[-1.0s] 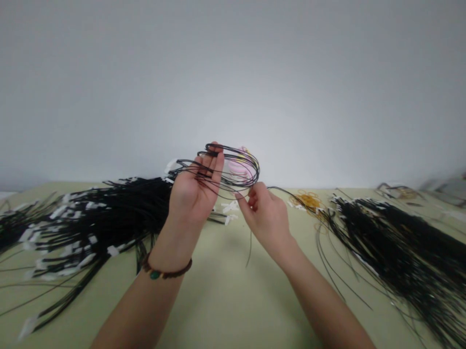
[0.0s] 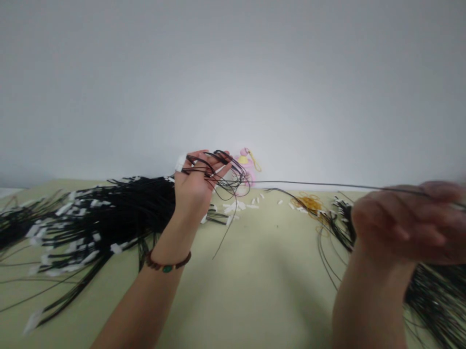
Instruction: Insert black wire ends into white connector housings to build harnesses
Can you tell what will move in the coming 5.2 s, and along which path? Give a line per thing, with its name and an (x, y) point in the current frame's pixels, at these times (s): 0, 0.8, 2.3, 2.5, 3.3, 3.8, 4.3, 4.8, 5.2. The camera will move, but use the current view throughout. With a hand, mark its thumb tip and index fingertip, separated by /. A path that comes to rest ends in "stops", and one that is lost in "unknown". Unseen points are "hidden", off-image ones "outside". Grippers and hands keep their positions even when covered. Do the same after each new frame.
black wire harness with white connectors: (217, 169) (246, 189) (255, 202) (255, 202) (252, 203) (235, 182) (230, 178) (234, 180) (234, 180)
left hand: (205, 155)/(204, 154) (254, 181)/(249, 173) (249, 203)/(261, 196) (244, 204)/(261, 196) (250, 204)/(259, 200) (241, 168)/(240, 167) (228, 161)/(229, 163) (235, 165)/(236, 167) (237, 166)/(239, 167)

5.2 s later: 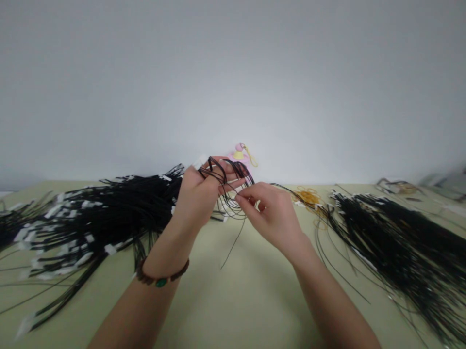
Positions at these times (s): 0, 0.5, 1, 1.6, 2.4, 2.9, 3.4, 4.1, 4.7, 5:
black wire harness with white connectors: (227, 176) (228, 178) (228, 177) (226, 177) (222, 175) (224, 179) (222, 177) (239, 187) stops
left hand: (229, 162)/(231, 163) (233, 164)/(233, 164) (231, 166)/(232, 165) (231, 165)/(233, 165) (220, 160)/(219, 164) (218, 161)/(218, 161) (222, 161)/(218, 160) (239, 180)/(241, 167) (243, 184)/(241, 168) (244, 186)/(243, 170)
right hand: (240, 198)/(237, 202) (246, 194)/(238, 188) (230, 202)/(233, 198) (227, 204)/(225, 201) (233, 201)/(235, 199) (260, 195)/(253, 196) (404, 158)/(387, 157) (261, 198)/(262, 210) (260, 200)/(262, 212) (264, 195)/(263, 208)

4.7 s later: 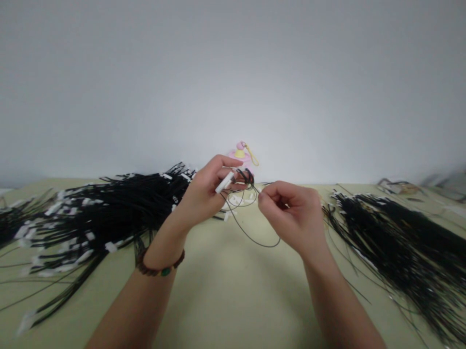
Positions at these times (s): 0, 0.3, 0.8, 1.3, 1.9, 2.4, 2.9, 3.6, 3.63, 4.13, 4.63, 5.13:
black wire harness with white connectors: (241, 186) (243, 187) (245, 188) (257, 198) (222, 173) (217, 169) (234, 172) (232, 226) (233, 231) (244, 281) (234, 272) (332, 205)
left hand: (245, 182)/(243, 167) (246, 185)/(245, 168) (235, 192)/(246, 169) (247, 204)/(260, 189) (215, 151)/(213, 147) (209, 150)/(212, 145) (228, 176)/(233, 160) (228, 164)/(241, 178) (230, 167)/(244, 182) (267, 238)/(270, 264) (278, 234)/(268, 255) (274, 231)/(268, 247)
right hand: (262, 199)/(263, 211) (266, 194)/(265, 207) (265, 193)/(266, 204) (265, 196)/(267, 207) (249, 201)/(253, 210) (237, 202)/(240, 208) (252, 187)/(254, 186) (291, 261)/(268, 241) (300, 275)/(268, 253) (254, 217)/(235, 211) (267, 239)/(248, 218) (458, 186)/(445, 155)

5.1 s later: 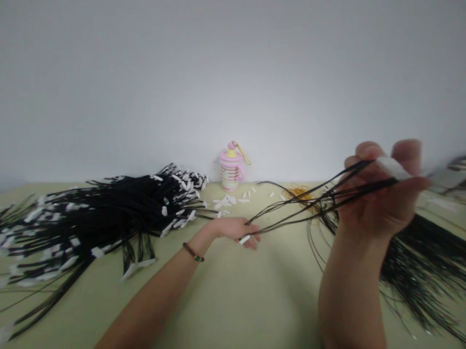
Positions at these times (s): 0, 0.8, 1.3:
black wire harness with white connectors: (317, 202) (316, 204) (311, 210)
left hand: (265, 229)/(260, 245) (263, 243)/(231, 256) (264, 261)/(243, 284)
right hand: (417, 178)/(409, 150) (433, 136)/(412, 142) (416, 146)/(399, 153)

